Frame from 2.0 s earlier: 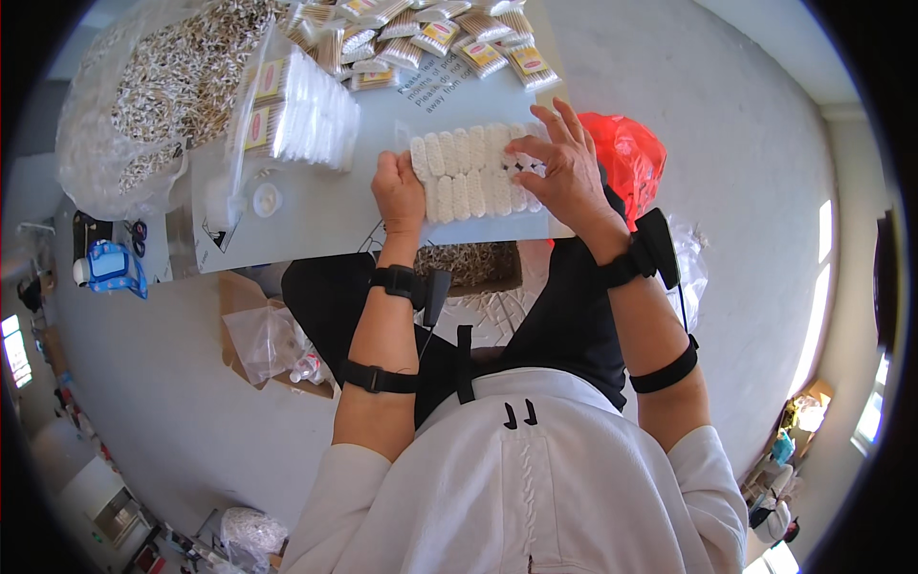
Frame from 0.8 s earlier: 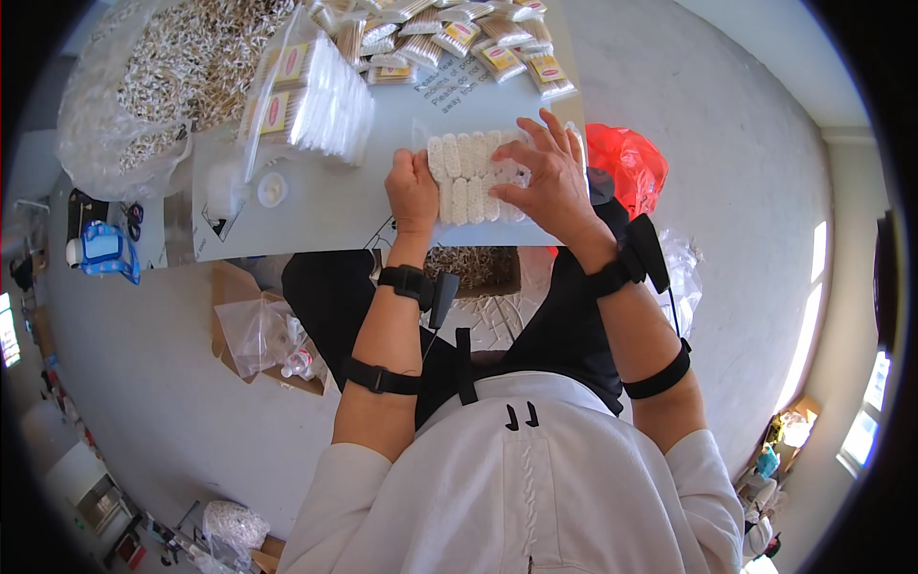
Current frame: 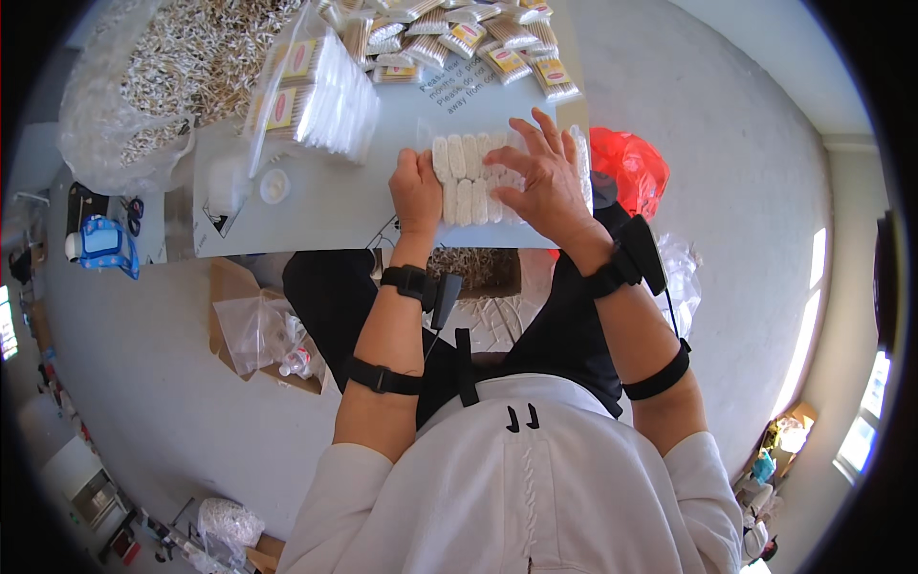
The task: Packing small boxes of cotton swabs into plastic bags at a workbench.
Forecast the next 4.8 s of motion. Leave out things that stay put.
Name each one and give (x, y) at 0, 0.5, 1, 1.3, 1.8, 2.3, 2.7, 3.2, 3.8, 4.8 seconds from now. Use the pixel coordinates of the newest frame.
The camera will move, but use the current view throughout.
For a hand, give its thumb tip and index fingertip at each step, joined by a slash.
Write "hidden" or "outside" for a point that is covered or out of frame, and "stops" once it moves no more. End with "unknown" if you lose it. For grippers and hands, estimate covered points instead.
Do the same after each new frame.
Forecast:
clear plastic bag of swab packs: (506, 178) (509, 176) (504, 173) (535, 159) (566, 161) (563, 157) (560, 166) (567, 161) (564, 174) (570, 172)
small yellow-label cotton swab pack: hidden hidden hidden hidden (503, 5) (503, 5) (463, 7) (484, 1) (563, 124) (560, 177)
left hand: (427, 149)/(419, 166) (426, 148)/(421, 166) (417, 151)/(413, 169) (506, 98)/(483, 116) (587, 182)/(577, 168) (529, 104)/(519, 93) (469, 23)/(453, 12) (484, 11)/(475, 2) (562, 143)/(536, 81) (544, 170)/(547, 169)
right hand: (498, 193)/(490, 163) (475, 197)/(467, 165) (460, 202)/(452, 168) (583, 164)/(591, 132) (606, 170)/(614, 133) (623, 173)/(636, 143) (622, 179)/(641, 166) (638, 154)/(672, 142) (609, 125)/(614, 114) (638, 165)/(642, 146)

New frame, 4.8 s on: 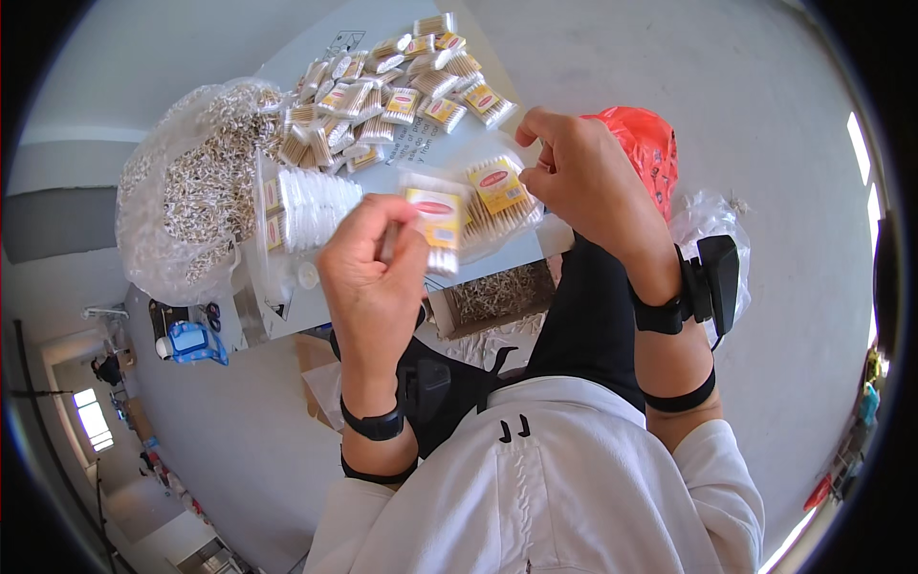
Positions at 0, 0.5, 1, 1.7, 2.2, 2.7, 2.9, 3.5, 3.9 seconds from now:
small yellow-label cotton swab pack: (432, 224) (473, 191) (496, 186) (490, 182) (501, 187) (503, 199) (503, 198) (500, 192) (497, 189)
small yellow-label cotton swab pack: (443, 113) (443, 113) (443, 113) (443, 113) (443, 113) (449, 121) (438, 137) stops
left hand: (418, 225)/(420, 223) (473, 207)/(460, 180) (500, 233)/(488, 185) (488, 231)/(465, 199) (420, 154)/(416, 151) (439, 121)/(454, 110) (429, 132)/(441, 122) (443, 140)/(421, 150) (444, 143)/(429, 155)
right hand: (535, 165)/(534, 144) (540, 170)/(542, 163) (535, 180)/(539, 165) (549, 193)/(553, 180) (538, 203)/(561, 191) (549, 208)/(567, 193) (550, 212)/(568, 198) (546, 197)/(576, 186) (544, 161)/(571, 155)

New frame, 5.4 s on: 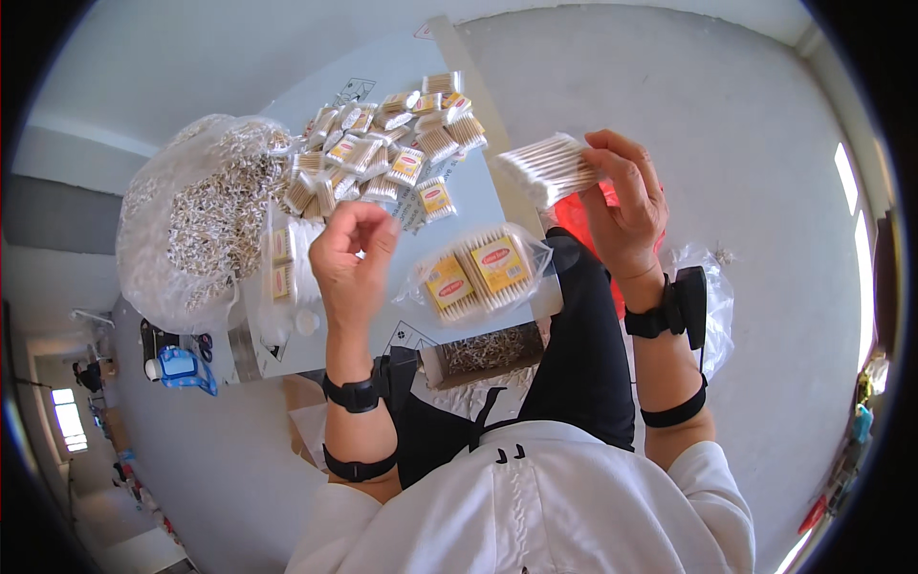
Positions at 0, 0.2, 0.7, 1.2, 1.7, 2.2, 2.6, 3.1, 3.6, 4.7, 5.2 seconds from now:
small yellow-label cotton swab pack: (498, 265) (498, 265) (495, 256) (492, 247) (486, 250) (490, 267) (491, 268) (493, 268) (495, 269) hidden hidden
small yellow-label cotton swab pack: (552, 168) (538, 191) (461, 286) (445, 277) (452, 267) (439, 278) (434, 289) (445, 283) (436, 292) hidden hidden
left hand: (392, 224)/(383, 222) (423, 264)/(399, 246) (421, 273)/(409, 266) (423, 283)/(421, 264) (479, 312)/(470, 274) (437, 301)/(420, 277) (432, 299)/(409, 271) (417, 308)/(406, 268) (397, 326)/(402, 292) (508, 308)/(493, 287) (508, 298)/(499, 281)
right hand: (584, 172)/(589, 153) (565, 219)/(575, 199) (483, 284)/(481, 267) (476, 303)/(469, 275) (502, 282)/(494, 271) (506, 294)/(502, 274) (457, 305)/(451, 284) (460, 306)/(457, 266) (528, 293)/(513, 272) (539, 242)/(540, 240) (540, 295)/(519, 268)

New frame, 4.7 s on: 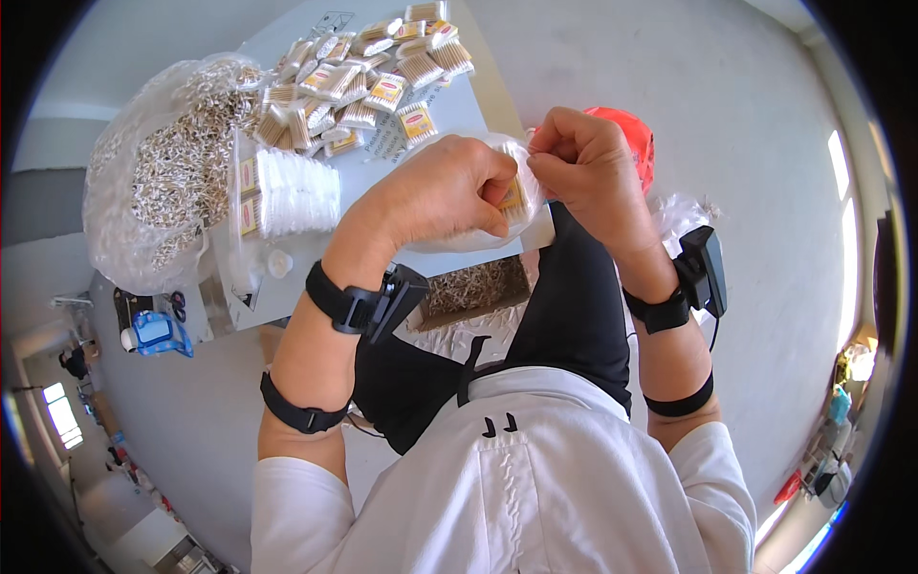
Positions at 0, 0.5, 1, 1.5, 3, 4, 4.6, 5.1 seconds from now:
clear plastic bag of swab packs: (485, 194) (480, 198) (464, 193) (466, 188) (477, 187) (465, 191) (462, 193) (473, 191)
left hand: (499, 234)/(483, 211) (499, 224)/(489, 205) (441, 262)/(436, 222) (463, 227)/(457, 211) (451, 196)/(433, 193) (422, 252)/(409, 191) (421, 229)/(412, 212) (460, 180)/(452, 141)
right hand: (535, 161)/(537, 160) (539, 216)/(518, 183) (504, 206)/(490, 206) (497, 200)/(495, 194) (531, 185)/(532, 172) (542, 203)/(539, 156) (510, 200)/(521, 186) (513, 197)/(524, 180)

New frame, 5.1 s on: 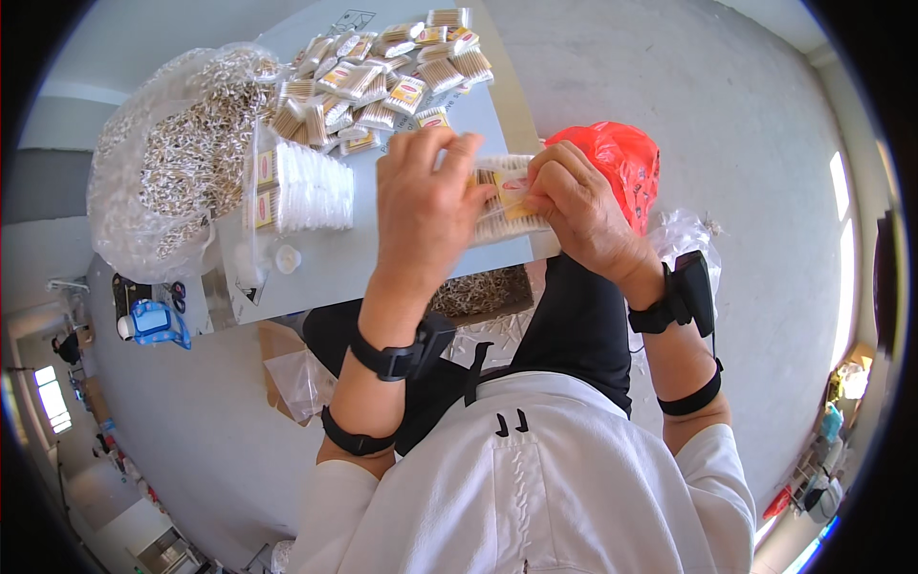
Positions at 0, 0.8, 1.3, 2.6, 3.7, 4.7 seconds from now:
left hand: (482, 187)/(479, 149) (486, 180)/(489, 177) (462, 181)/(475, 178) (489, 198)/(481, 189) (465, 204)/(460, 203) (483, 201)/(474, 200)
right hand: (531, 206)/(544, 191) (517, 209)/(530, 194) (505, 200)/(522, 192) (510, 206)/(512, 192) (509, 213)/(502, 195) (510, 202)/(524, 192)

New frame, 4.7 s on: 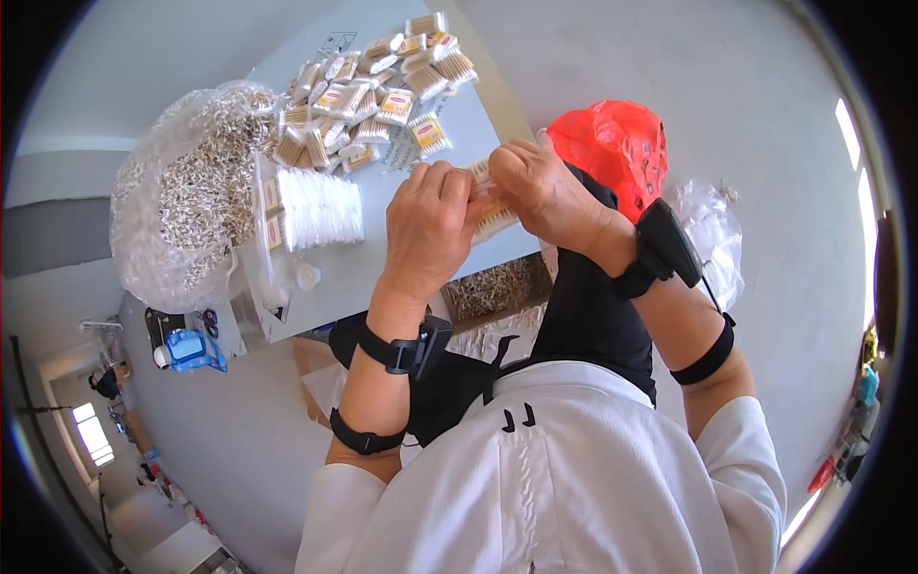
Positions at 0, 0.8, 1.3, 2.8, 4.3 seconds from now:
clear plastic bag of swab packs: (488, 201) (483, 224) (476, 231) (490, 219) (494, 223)
left hand: (473, 196)/(463, 197) (409, 227)/(408, 239) (418, 239)/(415, 247) (429, 243)/(430, 252) (422, 239)/(426, 252)
right hand: (500, 193)/(509, 181) (532, 199)/(540, 169) (479, 230)/(477, 171) (464, 227)/(450, 179) (507, 202)/(518, 144)

